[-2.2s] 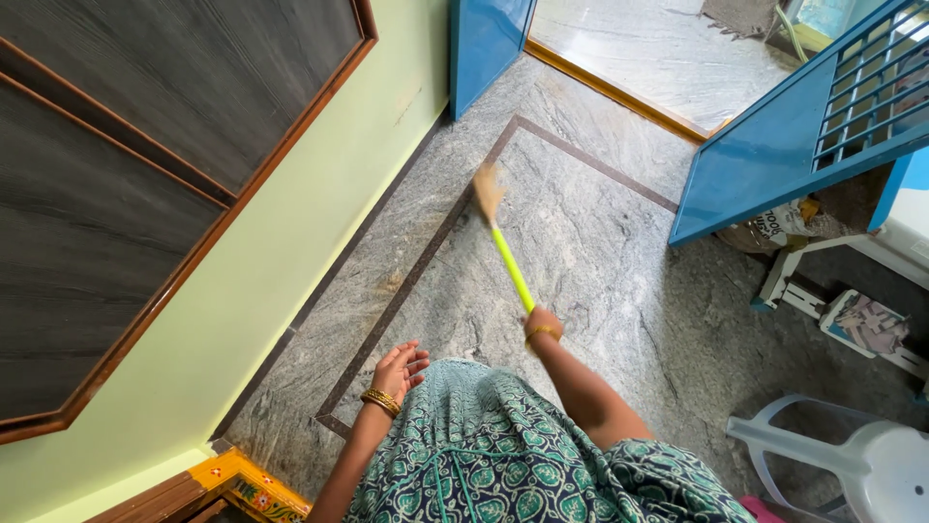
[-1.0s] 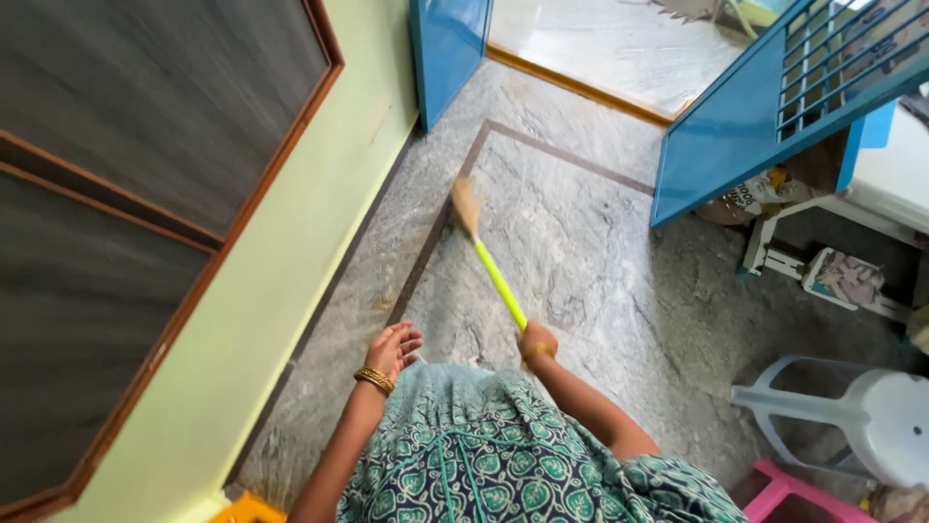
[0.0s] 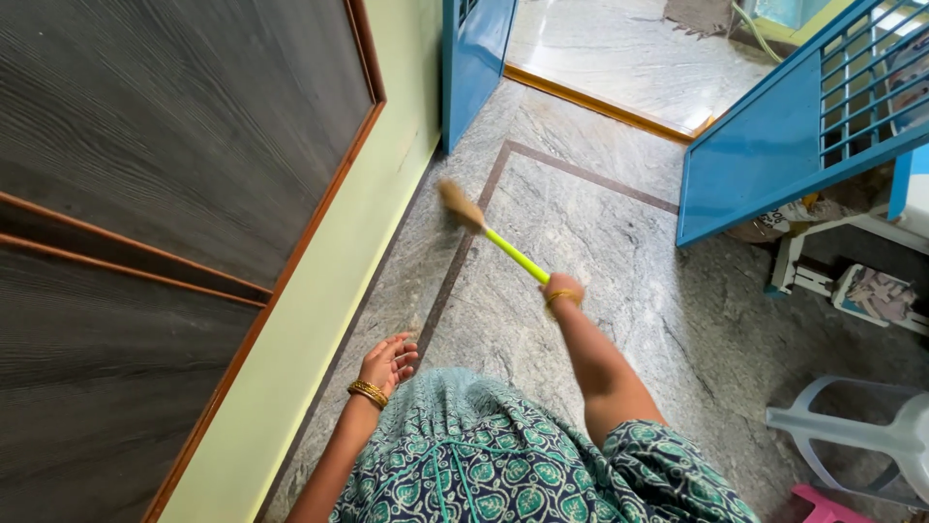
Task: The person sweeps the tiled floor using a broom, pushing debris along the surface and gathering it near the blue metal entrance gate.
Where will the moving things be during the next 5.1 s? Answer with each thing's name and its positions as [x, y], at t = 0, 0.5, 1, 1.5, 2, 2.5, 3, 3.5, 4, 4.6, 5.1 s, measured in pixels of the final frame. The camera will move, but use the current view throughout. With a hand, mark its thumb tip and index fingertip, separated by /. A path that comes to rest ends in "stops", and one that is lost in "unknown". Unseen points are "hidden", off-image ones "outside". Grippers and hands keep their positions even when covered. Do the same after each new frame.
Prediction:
grass broom with neon green handle: [499, 241] [471, 348] [493, 272] [499, 355] [476, 238] [531, 314] [483, 214] [594, 211] [641, 246] [538, 182] [644, 240]
left hand: [397, 341]/[407, 336] [402, 327]/[410, 323] [419, 327]/[427, 324] [401, 339]/[410, 336] [383, 347]/[392, 343] [397, 317]/[405, 315] [406, 297]/[413, 296] [452, 248]/[459, 250] [474, 230]/[479, 232] [483, 224]/[487, 226] [489, 213]/[494, 215]
right hand: [534, 288]/[550, 286] [548, 407]/[561, 402] [530, 341]/[549, 345] [505, 401]/[510, 410] [483, 290]/[485, 296] [518, 374]/[518, 378] [467, 260]/[470, 264] [595, 279]/[602, 284] [595, 275]/[597, 281] [563, 246]/[567, 243] [616, 287]/[624, 292]

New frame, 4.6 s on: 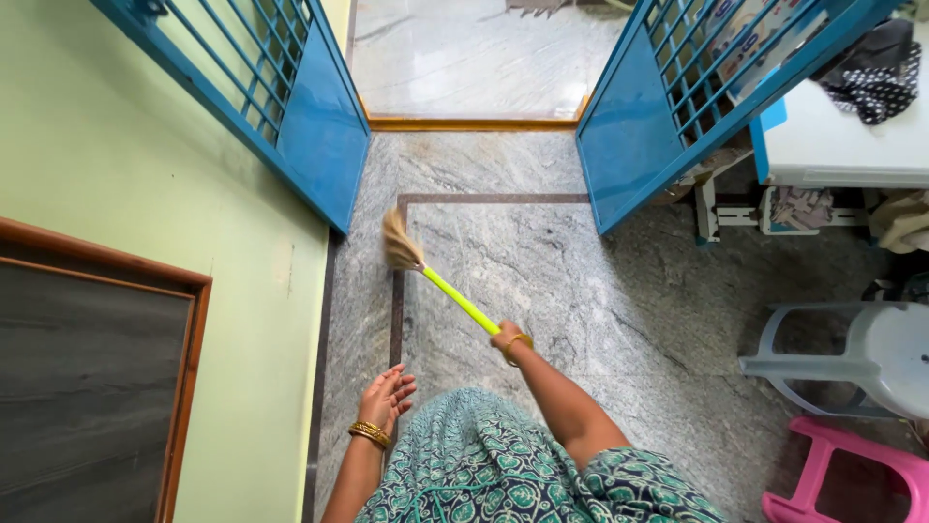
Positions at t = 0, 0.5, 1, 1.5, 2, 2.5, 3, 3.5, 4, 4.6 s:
grass broom with neon green handle: [438, 282] [567, 291] [463, 283] [444, 267] [550, 299] [407, 287] [530, 281] [514, 271] [456, 227] [583, 240]
left hand: [394, 372]/[401, 366] [395, 358]/[403, 352] [366, 344]/[374, 340] [364, 328]/[373, 325] [356, 334]/[366, 332] [361, 333]/[370, 330] [384, 304]/[393, 300] [389, 291]/[398, 288] [404, 279]/[411, 276] [393, 259]/[399, 256]
right hand: [489, 340]/[493, 332] [558, 353]/[569, 352] [472, 352]/[480, 344] [481, 347]/[498, 341] [517, 346]/[527, 351] [442, 351]/[456, 346] [538, 342]/[551, 348] [514, 323]/[525, 324] [512, 281]/[527, 276] [562, 281]/[569, 287]

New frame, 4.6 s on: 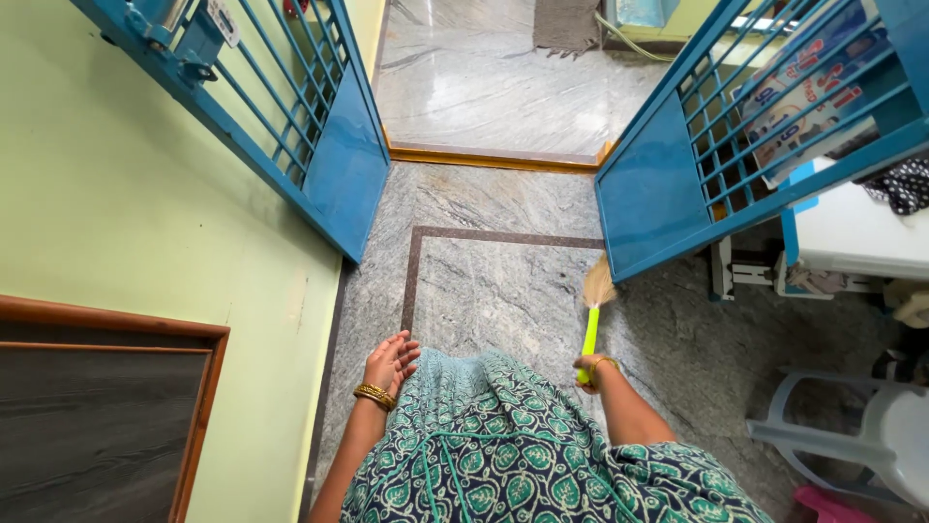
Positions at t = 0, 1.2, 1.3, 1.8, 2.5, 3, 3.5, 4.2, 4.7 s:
grass broom with neon green handle: [594, 320] [526, 111] [556, 97] [459, 104] [591, 66] [471, 52] [536, 93] [521, 89] [512, 96]
left hand: [399, 340]/[406, 335] [416, 221]/[423, 222] [415, 221]/[422, 223] [434, 220]/[439, 225] [462, 214]/[463, 219] [466, 212]/[467, 216] [467, 210]/[470, 214] [454, 197]/[456, 200] [445, 199]/[448, 203]
right hand: [571, 361]/[576, 366] [545, 203]/[559, 198] [556, 179]/[568, 181] [473, 153]/[480, 159] [576, 101]/[584, 109] [495, 105]/[504, 108] [525, 129]/[528, 137] [521, 142]/[523, 152] [549, 161]/[553, 162]

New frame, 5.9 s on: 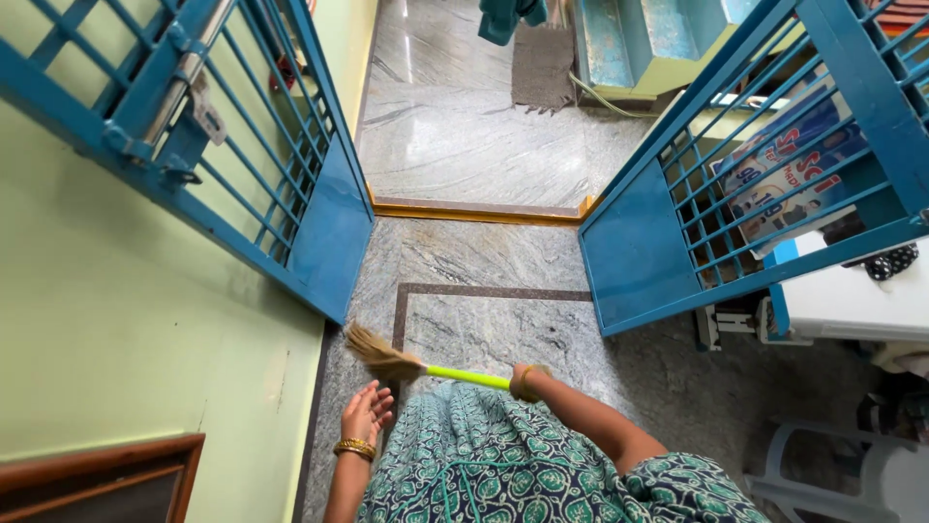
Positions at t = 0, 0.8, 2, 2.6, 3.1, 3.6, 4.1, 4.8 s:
grass broom with neon green handle: [443, 372] [469, 332] [520, 291] [476, 357] [475, 351] [475, 460] outside outside
left hand: [371, 384]/[377, 377] [395, 369]/[398, 362] [417, 384]/[419, 377] [415, 454]/[416, 444] [469, 522]/[466, 510] outside outside outside
right hand: [512, 394]/[517, 388] [536, 388]/[541, 372] [525, 344]/[536, 341] [526, 405]/[520, 395] [538, 391]/[545, 385] [553, 457]/[552, 442] outside outside

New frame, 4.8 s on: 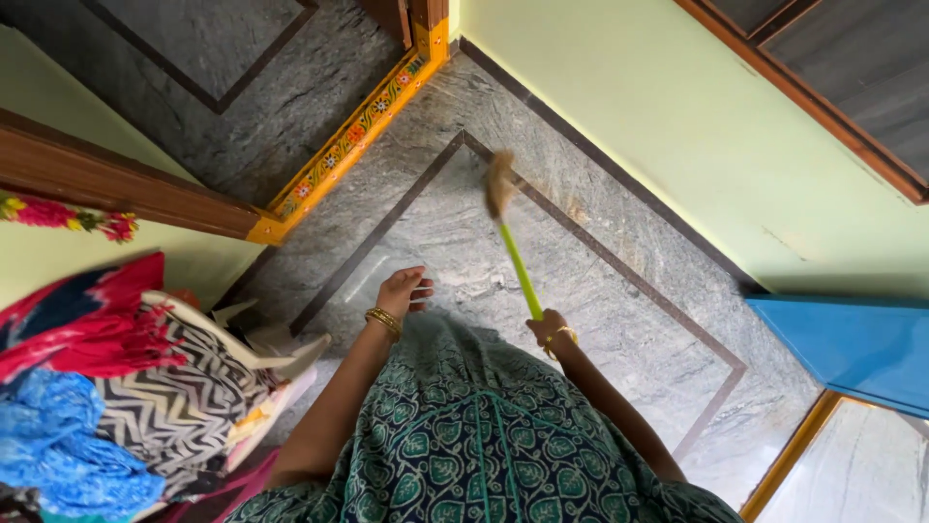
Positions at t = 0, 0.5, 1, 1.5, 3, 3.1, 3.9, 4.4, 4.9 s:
grass broom with neon green handle: [508, 240] [396, 264] [466, 138] [406, 240] [508, 232] [536, 228] [439, 235] [489, 124] [444, 207]
left hand: [417, 272]/[423, 268] [383, 206]/[389, 205] [363, 180]/[371, 181] [382, 183]/[390, 183] [430, 220]/[439, 220] [433, 220]/[441, 220] [425, 216]/[433, 217] [404, 216]/[410, 217] [418, 210]/[425, 212]
right hand: [524, 318]/[534, 325] [467, 290]/[474, 288] [483, 206]/[497, 206] [489, 274]/[496, 271] [534, 313]/[549, 323] [541, 306]/[556, 317] [489, 254]/[503, 245] [499, 195]/[516, 201] [507, 261]/[522, 257]

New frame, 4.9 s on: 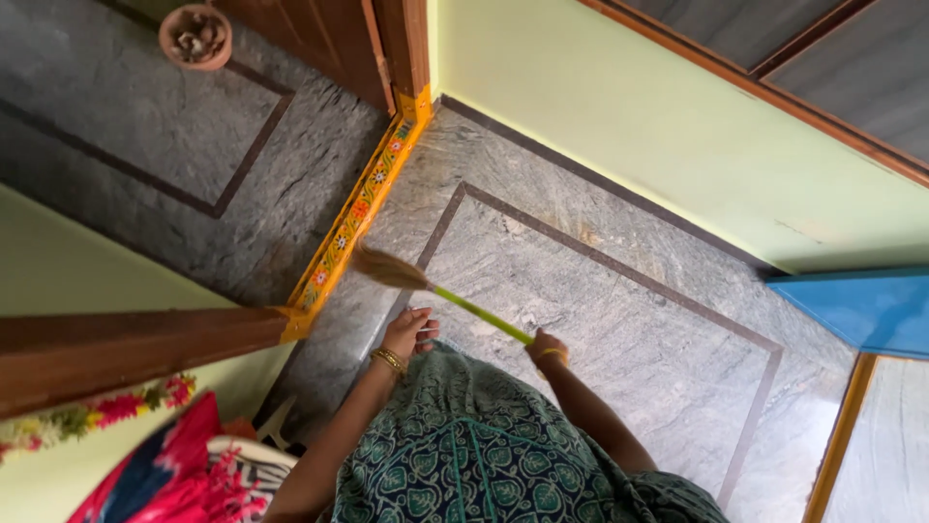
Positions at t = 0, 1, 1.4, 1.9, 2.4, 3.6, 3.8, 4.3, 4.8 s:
grass broom with neon green handle: [447, 295] [432, 166] [425, 156] [441, 138] [421, 122] [483, 182] [428, 161] [518, 194] [419, 191]
left hand: [424, 313]/[430, 309] [374, 213]/[384, 213] [362, 203]/[372, 204] [369, 200]/[379, 202] [370, 196]/[381, 197] [371, 212]/[380, 214] [372, 214]/[380, 217] [367, 216]/[377, 217] [379, 211]/[388, 214]
right hand: [521, 343]/[535, 334] [445, 233]/[455, 247] [425, 261]/[424, 265] [417, 219]/[420, 225] [425, 212]/[427, 215] [444, 274]/[450, 275] [417, 269]/[423, 271] [477, 266]/[480, 269] [423, 287]/[432, 287]

